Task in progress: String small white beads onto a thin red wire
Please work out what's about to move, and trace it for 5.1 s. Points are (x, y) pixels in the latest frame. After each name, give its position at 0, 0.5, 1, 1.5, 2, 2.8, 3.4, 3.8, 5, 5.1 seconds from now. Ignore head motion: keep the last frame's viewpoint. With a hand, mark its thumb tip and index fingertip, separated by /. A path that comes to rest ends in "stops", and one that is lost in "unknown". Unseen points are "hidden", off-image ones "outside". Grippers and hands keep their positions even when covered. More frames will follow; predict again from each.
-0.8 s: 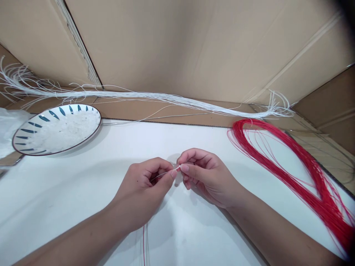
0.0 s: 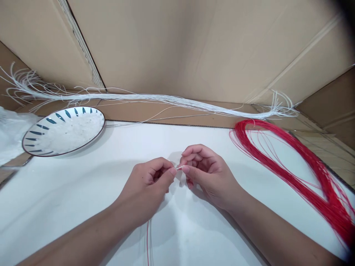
thin red and white wire strands with beads: (169, 173) (167, 175) (171, 173) (167, 168) (168, 170) (171, 178) stops
left hand: (175, 168)/(175, 182) (177, 168)/(174, 183) (168, 180)/(180, 173) (176, 164)/(172, 174) (178, 166)/(175, 174) (178, 173)/(173, 182) stops
right hand: (180, 166)/(183, 158) (179, 165)/(180, 168) (186, 163)/(186, 171) (185, 158)/(185, 163) (185, 164)/(179, 169) (189, 159)/(184, 162) (192, 162)/(190, 162) (193, 167)/(193, 165) stops

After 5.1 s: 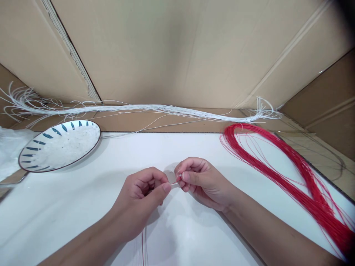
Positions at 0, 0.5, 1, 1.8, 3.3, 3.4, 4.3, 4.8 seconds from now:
thin red and white wire strands with beads: (164, 188) (162, 178) (159, 182) (159, 183) (159, 182) (159, 181) (161, 179) (159, 185)
right hand: (181, 176)/(182, 174) (179, 176)/(181, 174) (175, 176)/(178, 172) (175, 178)/(176, 173) (174, 179)/(174, 177) (173, 180)/(174, 179) (171, 180)/(175, 174) (173, 180)/(175, 169)

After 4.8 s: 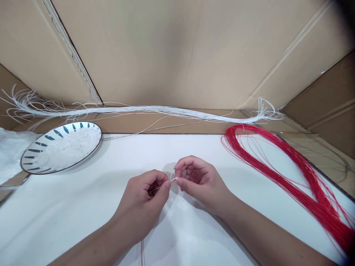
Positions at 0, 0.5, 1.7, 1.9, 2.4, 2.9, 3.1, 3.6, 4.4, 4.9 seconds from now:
thin red and white wire strands with beads: (160, 187) (161, 190) (166, 187) (166, 185) (163, 185) (172, 193) (172, 196) (174, 195) (171, 190) (166, 183)
left hand: (170, 181)/(168, 193) (171, 186)/(169, 198) (176, 180)/(171, 178) (174, 184)/(175, 177) (169, 184)/(176, 176) (181, 185)/(178, 175) (179, 188)/(180, 176) (179, 191)/(178, 171) (177, 183)/(178, 175) (176, 178)/(175, 188)
right hand: (174, 182)/(176, 172) (173, 189)/(170, 172) (175, 180)/(177, 188) (180, 174)/(180, 182) (180, 166)/(181, 174) (186, 158)/(187, 166) (186, 157)/(188, 165) (186, 157)/(188, 164) (181, 167)/(183, 174) (177, 176)/(179, 181)

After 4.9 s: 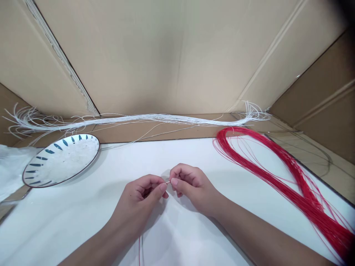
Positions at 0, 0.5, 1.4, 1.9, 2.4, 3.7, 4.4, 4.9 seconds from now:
right hand: (170, 180)/(172, 185) (168, 180)/(171, 186) (173, 174)/(174, 178) (172, 179)/(167, 182) (172, 171)/(173, 174) (171, 175)/(169, 177) stops

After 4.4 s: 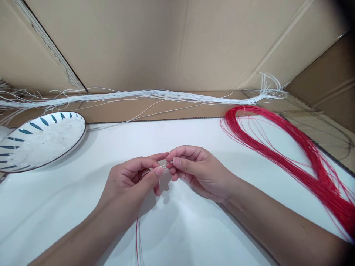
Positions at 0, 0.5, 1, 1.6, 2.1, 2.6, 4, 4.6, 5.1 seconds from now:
left hand: (165, 166)/(164, 180) (165, 165)/(165, 179) (164, 165)/(164, 179) (163, 165)/(163, 179) (163, 165)/(164, 178) (163, 166)/(164, 179) (163, 166)/(164, 179) (162, 165)/(163, 176) (168, 169)/(171, 174)
right hand: (172, 159)/(170, 160) (172, 159)/(171, 161) (172, 160)/(172, 162) (172, 161)/(171, 161) (172, 161)/(171, 161) (172, 160)/(172, 161) (171, 161)/(171, 162) (167, 165)/(168, 161) (167, 164)/(170, 160)

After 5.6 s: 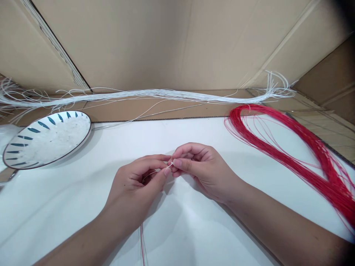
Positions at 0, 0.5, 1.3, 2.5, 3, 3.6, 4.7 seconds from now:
left hand: (172, 168)/(175, 173) (171, 167)/(176, 171) (169, 168)/(174, 177) (169, 170)/(175, 179) (168, 169)/(172, 183) (168, 171)/(174, 179) (170, 167)/(171, 179)
right hand: (172, 162)/(174, 160) (172, 164)/(175, 161) (171, 165)/(175, 161) (171, 161)/(174, 163) (170, 162)/(175, 163) (170, 163)/(174, 162) (166, 168)/(173, 162)

